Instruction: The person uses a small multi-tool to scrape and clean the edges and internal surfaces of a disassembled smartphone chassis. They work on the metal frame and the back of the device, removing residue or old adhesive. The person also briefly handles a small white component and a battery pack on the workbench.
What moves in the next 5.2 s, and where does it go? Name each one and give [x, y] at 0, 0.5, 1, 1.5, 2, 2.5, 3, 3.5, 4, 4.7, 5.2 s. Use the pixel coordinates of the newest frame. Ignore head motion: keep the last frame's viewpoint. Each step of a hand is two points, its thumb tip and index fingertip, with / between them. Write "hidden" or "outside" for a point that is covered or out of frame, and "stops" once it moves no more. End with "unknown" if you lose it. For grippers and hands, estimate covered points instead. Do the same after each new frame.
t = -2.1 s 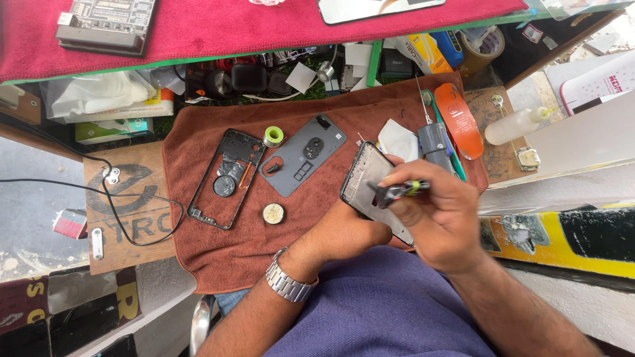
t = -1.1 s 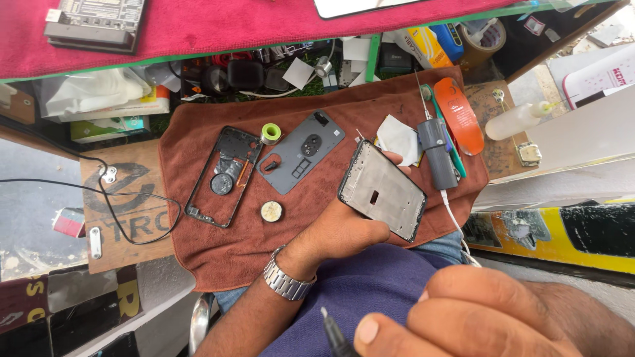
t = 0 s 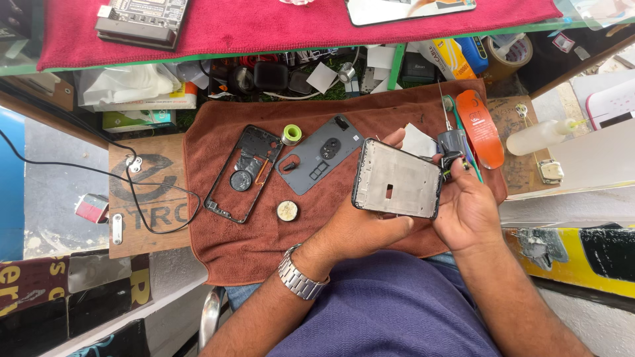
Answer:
smartphone chassis with metal plate: [398, 180] [404, 176] [402, 169] [392, 200] [386, 192] [387, 196] [387, 196] [386, 195] [386, 196] [388, 201] [388, 201]
rolled-up glue tube: [453, 164] [454, 158] [455, 120] [439, 105] [433, 154] [425, 149] [431, 149] [430, 149] [434, 152] [376, 237] [367, 244]
left hand: [412, 219]/[399, 134] [425, 230]/[398, 131] [348, 150]/[393, 128] [371, 153]/[406, 140] [362, 152]/[397, 136] [371, 155]/[406, 138] [372, 155]/[406, 141] [369, 156]/[402, 142] [372, 155]/[403, 142] [375, 166]/[404, 176] [378, 167]/[404, 178]
right hand: [463, 158]/[451, 151] [458, 155]/[455, 149] [458, 116]/[461, 108] [435, 111]/[444, 93] [421, 161]/[427, 140] [409, 157]/[415, 139] [416, 155]/[420, 138] [416, 156]/[420, 139] [419, 156]/[424, 141] [370, 253]/[369, 230] [362, 258]/[360, 240]

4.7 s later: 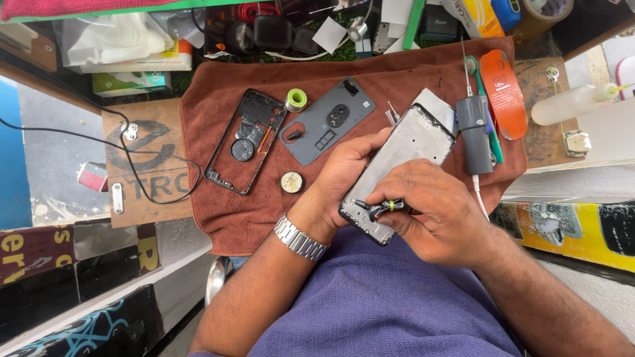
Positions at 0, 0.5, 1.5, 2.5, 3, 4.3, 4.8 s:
rolled-up glue tube: [383, 207] [373, 215] [373, 215] [379, 206] [382, 201] [391, 187] [397, 179]
right hand: [376, 224]/[375, 199] [367, 229]/[365, 210] [366, 229]/[365, 212] [368, 218]/[370, 202] [371, 213]/[373, 196] [379, 200]/[384, 183] [385, 189]/[390, 173]

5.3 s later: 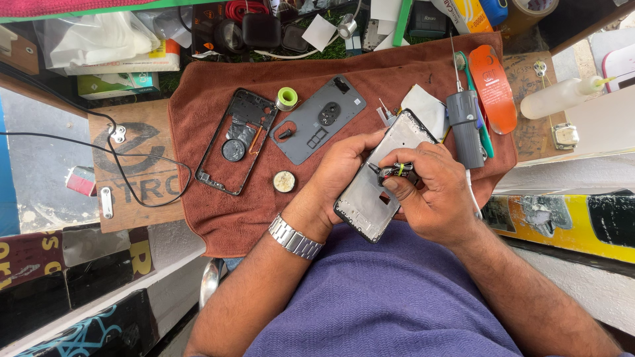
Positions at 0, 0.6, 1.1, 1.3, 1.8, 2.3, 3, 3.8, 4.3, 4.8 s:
rolled-up glue tube: [394, 171] [400, 161] [397, 167] [397, 167] [404, 159] [406, 155] [398, 165] [402, 165] [440, 143] [425, 146]
right hand: [381, 181]/[385, 165] [387, 172]/[392, 153] [384, 177]/[388, 160] [385, 176]/[389, 160] [390, 168]/[395, 151] [392, 164]/[397, 148] [385, 174]/[392, 157] [392, 175]/[394, 158] [433, 152]/[427, 132] [418, 159]/[429, 124]

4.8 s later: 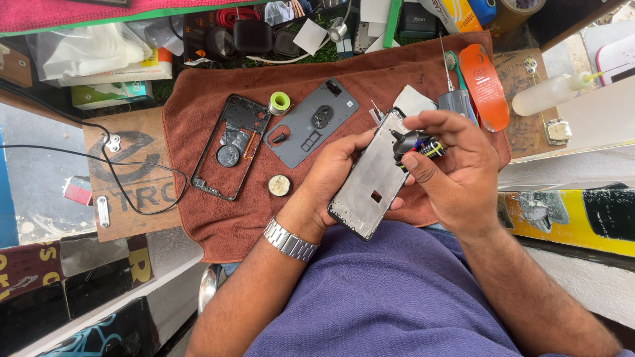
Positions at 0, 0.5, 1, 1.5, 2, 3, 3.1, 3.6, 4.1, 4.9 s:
rolled-up glue tube: [417, 146] [419, 152] [415, 149] [403, 161] [406, 151] [394, 170] [392, 171] [394, 175] [406, 154] [403, 155]
left hand: [369, 131]/[405, 131] [370, 131]/[403, 136] [369, 130]/[402, 142] [369, 130]/[402, 145] [369, 128]/[402, 137] [361, 126]/[398, 139] [362, 125]/[400, 138] [366, 129]/[399, 139] [366, 131]/[392, 157] [371, 132]/[402, 139]
right hand: [410, 159]/[420, 124] [407, 164]/[413, 133] [411, 164]/[408, 133] [405, 177]/[395, 143] [403, 163]/[396, 139] [387, 185]/[383, 161] [386, 188]/[381, 162] [378, 190]/[375, 165] [395, 169]/[394, 145] [392, 166]/[395, 143]

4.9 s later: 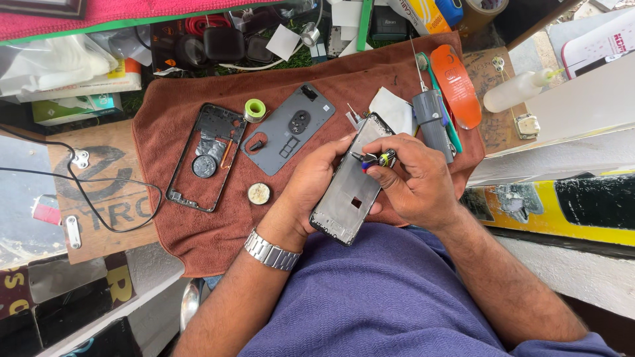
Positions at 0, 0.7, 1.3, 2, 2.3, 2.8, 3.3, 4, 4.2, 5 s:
smartphone chassis with metal plate: [353, 180] [353, 181] [353, 183] [352, 183] [353, 183] [354, 187] [338, 168] [326, 158] [327, 160] [381, 157]
rolled-up glue tube: [376, 159] [382, 152] [388, 145] [393, 136] [395, 133] [400, 131] [449, 122] hidden hidden [473, 144]
left hand: [345, 137]/[376, 142] [347, 137]/[377, 148] [349, 137]/[382, 146] [348, 139]/[382, 142] [348, 140]/[383, 145] [349, 142]/[382, 144] [319, 127]/[349, 121] [306, 121]/[336, 127] [308, 122]/[338, 130] [392, 187]/[394, 155]
right hand: [366, 169]/[368, 147] [371, 162]/[374, 142] [377, 156]/[379, 137] [380, 145]/[384, 129] [383, 141]/[388, 124] [387, 137]/[392, 120] [445, 121]/[457, 104] [358, 208]/[360, 191] [361, 212]/[364, 192] [441, 153]/[481, 130]

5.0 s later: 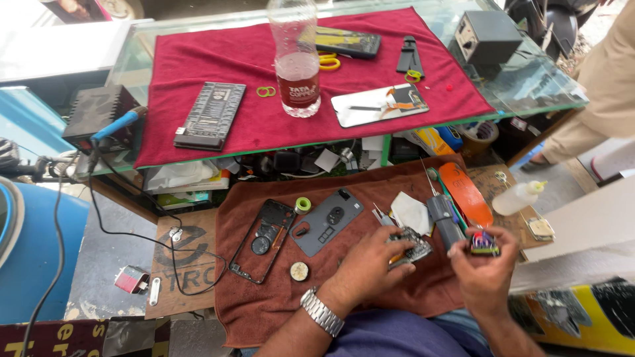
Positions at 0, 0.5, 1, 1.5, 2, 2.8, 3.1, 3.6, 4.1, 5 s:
smartphone chassis with metal plate: [405, 248] [404, 249] [361, 214] [373, 253] [333, 263] stops
rolled-up glue tube: [481, 242] [495, 233] [467, 228] [428, 233] [399, 228] [353, 229] [365, 242] [389, 251] [380, 239] [377, 246]
small black glue cap: [302, 231] [302, 231] [302, 231] [302, 231] [302, 231] [302, 231] [302, 231] hidden hidden [440, 213]
white cloth mask: [411, 212] [411, 212] [411, 212] [413, 212] [404, 208] [398, 213] [393, 236] stops
left hand: [412, 271]/[413, 246] [411, 276]/[416, 253] [375, 232]/[369, 210] [382, 274]/[391, 256] [402, 248]/[392, 224] [353, 222]/[357, 221] [390, 248]/[378, 232] [408, 264]/[401, 253] [395, 245]/[397, 235] [396, 251]/[396, 245]
right hand: [456, 248]/[485, 231] [466, 239]/[501, 218] [439, 236]/[469, 215] [419, 239]/[425, 220] [414, 247]/[403, 216] [414, 226]/[407, 221] [367, 236]/[357, 220] [320, 240]/[315, 232] [395, 193]/[382, 178] [449, 202]/[445, 209]

